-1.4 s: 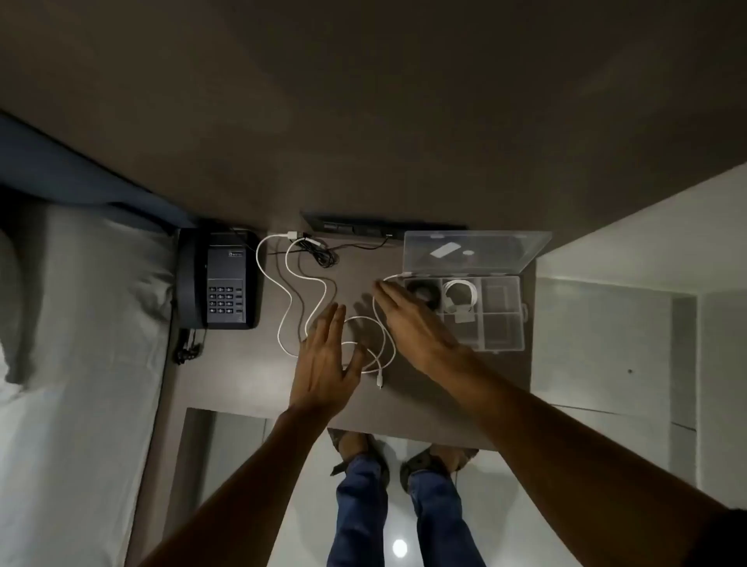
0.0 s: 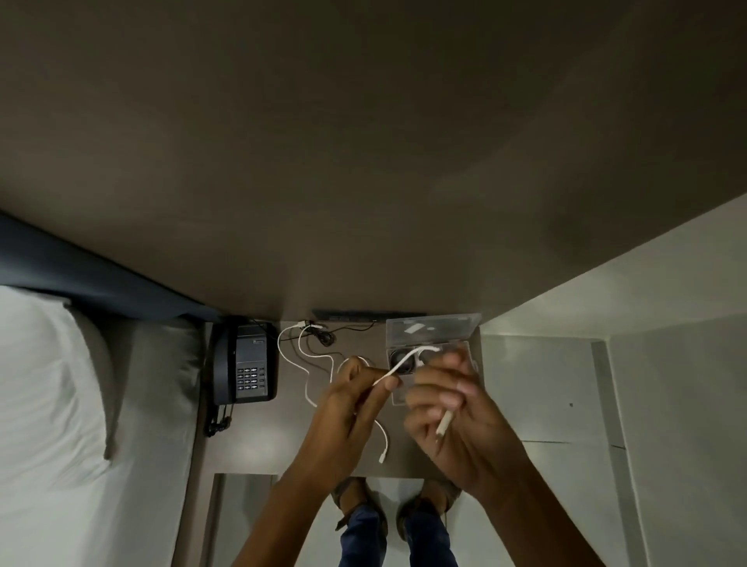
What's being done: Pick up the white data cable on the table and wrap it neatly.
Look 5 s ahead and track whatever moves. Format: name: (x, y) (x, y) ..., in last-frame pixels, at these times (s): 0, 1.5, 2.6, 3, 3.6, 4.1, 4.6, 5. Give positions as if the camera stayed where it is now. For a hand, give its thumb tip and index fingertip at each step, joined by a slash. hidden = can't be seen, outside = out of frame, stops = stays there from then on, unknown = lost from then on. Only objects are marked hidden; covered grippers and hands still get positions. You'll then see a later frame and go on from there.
white data cable: (406, 357) (561, 492) hidden outside hidden hidden outside hidden
left hand: (387, 383)/(396, 394) (458, 532)/(450, 523) outside outside outside unknown
right hand: (436, 356)/(423, 359) (601, 409)/(543, 360) outside outside outside unknown

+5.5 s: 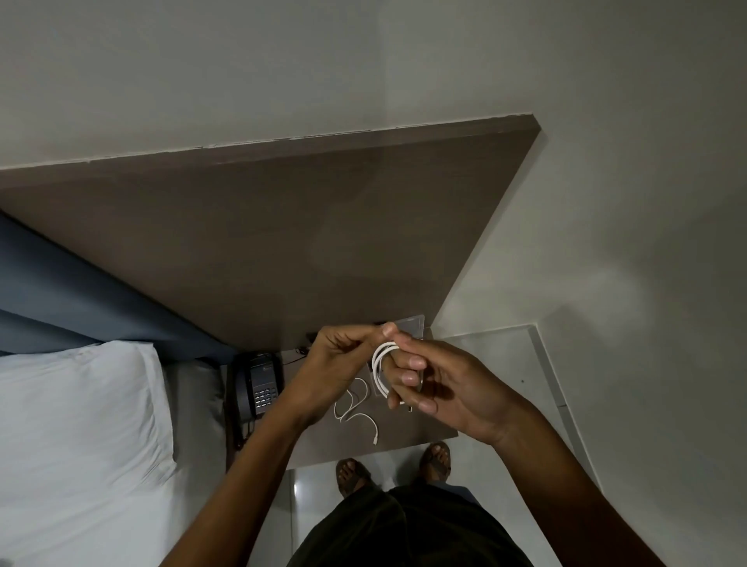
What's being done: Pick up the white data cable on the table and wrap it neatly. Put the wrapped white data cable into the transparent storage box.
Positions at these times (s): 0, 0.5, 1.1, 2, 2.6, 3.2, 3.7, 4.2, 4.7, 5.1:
white data cable: (382, 367) (386, 362) (388, 369) (379, 379) (373, 374) (416, 372) (457, 358) (433, 364) (417, 350) (417, 351)
left hand: (385, 329)/(405, 340) (377, 333)/(399, 347) (378, 350)/(389, 347) (363, 364)/(371, 348) (357, 361)/(354, 356) (397, 356)/(413, 353) (435, 354)/(453, 359) (422, 360)/(427, 358) (408, 350)/(409, 348) (411, 346)/(410, 346)
right hand: (395, 338)/(415, 373) (400, 328)/(423, 363) (390, 333)/(417, 372) (368, 343)/(377, 379) (369, 344)/(390, 384) (420, 342)/(440, 379) (453, 335)/(466, 367) (445, 356)/(439, 362) (425, 345)/(424, 346) (423, 345)/(423, 346)

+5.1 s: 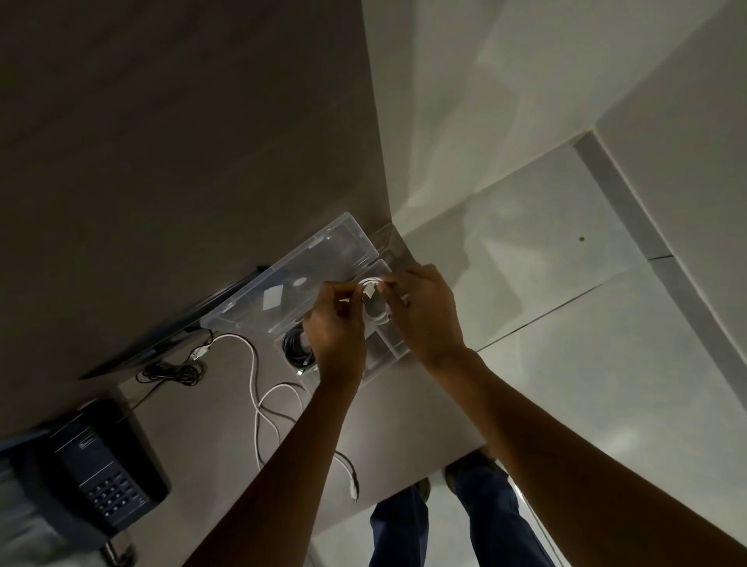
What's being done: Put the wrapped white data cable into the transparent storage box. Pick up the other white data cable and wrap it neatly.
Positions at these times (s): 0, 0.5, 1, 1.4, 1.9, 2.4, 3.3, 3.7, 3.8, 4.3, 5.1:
white data cable: (265, 403) (265, 403) (265, 403) (265, 403) (265, 403) (265, 403) outside hidden hidden hidden hidden
left hand: (359, 290)/(356, 291) (371, 310)/(363, 291) (372, 304)/(361, 291) (380, 301)/(366, 285) (378, 311)/(360, 287) (314, 402)/(314, 392) outside unknown
right hand: (384, 280)/(385, 279) (384, 278)/(385, 275) (390, 292)/(390, 286) (390, 294)/(403, 275) (390, 292)/(413, 271) (377, 400)/(388, 415) outside unknown

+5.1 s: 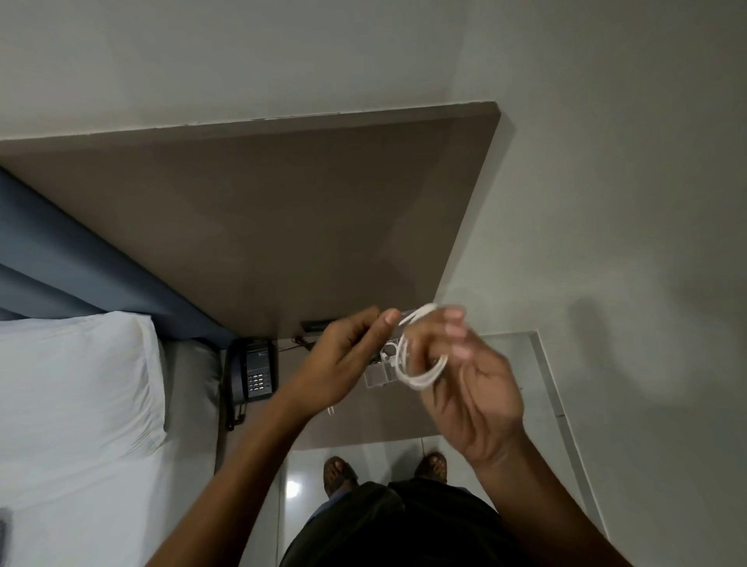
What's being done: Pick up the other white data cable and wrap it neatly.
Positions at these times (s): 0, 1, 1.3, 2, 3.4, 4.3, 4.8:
white data cable: (409, 354) (441, 257) (388, 315) (415, 283) (375, 340) (378, 351) (400, 349)
left hand: (388, 318)/(380, 353) (392, 315)/(398, 341) (352, 276)/(356, 281) (360, 314)/(379, 308) (361, 293)/(379, 296) (360, 307)/(363, 319) (376, 337)/(392, 321)
right hand: (432, 316)/(421, 308) (453, 233)/(433, 211) (387, 295)/(367, 329) (407, 258)/(375, 248) (368, 313)/(378, 342) (365, 313)/(375, 350) (390, 314)/(396, 351)

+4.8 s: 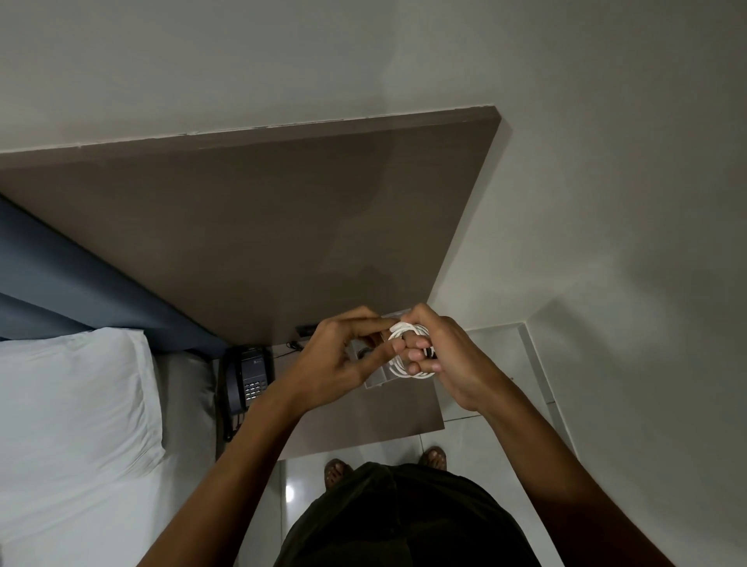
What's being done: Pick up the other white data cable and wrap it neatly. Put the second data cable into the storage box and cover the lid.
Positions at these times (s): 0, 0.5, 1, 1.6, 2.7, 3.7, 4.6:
white data cable: (410, 350) (404, 348) (397, 355) (386, 372) (421, 367) (413, 363) (411, 363)
left hand: (393, 341)/(406, 324) (391, 337)/(397, 350) (381, 337)/(388, 363) (367, 363)/(385, 377) (414, 366)/(413, 364) (407, 360)/(405, 356) (400, 348)/(394, 342)
right hand: (405, 317)/(416, 354) (407, 311)/(396, 349) (402, 318)/(398, 339) (387, 350)/(391, 352) (432, 362)/(434, 357) (420, 362)/(421, 361) (415, 361)/(423, 358)

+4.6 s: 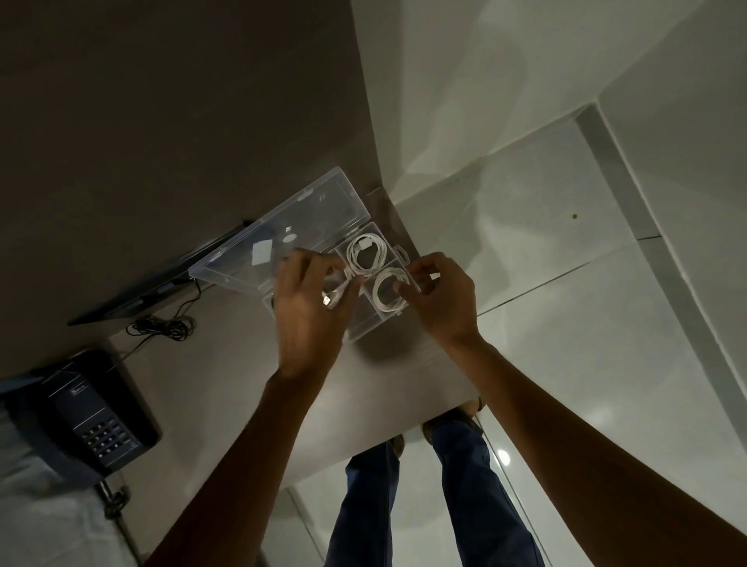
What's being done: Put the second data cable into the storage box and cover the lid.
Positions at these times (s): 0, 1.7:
left hand: (350, 278)/(330, 268) (340, 352)/(328, 307)
right hand: (397, 283)/(414, 271) (411, 311)/(392, 281)

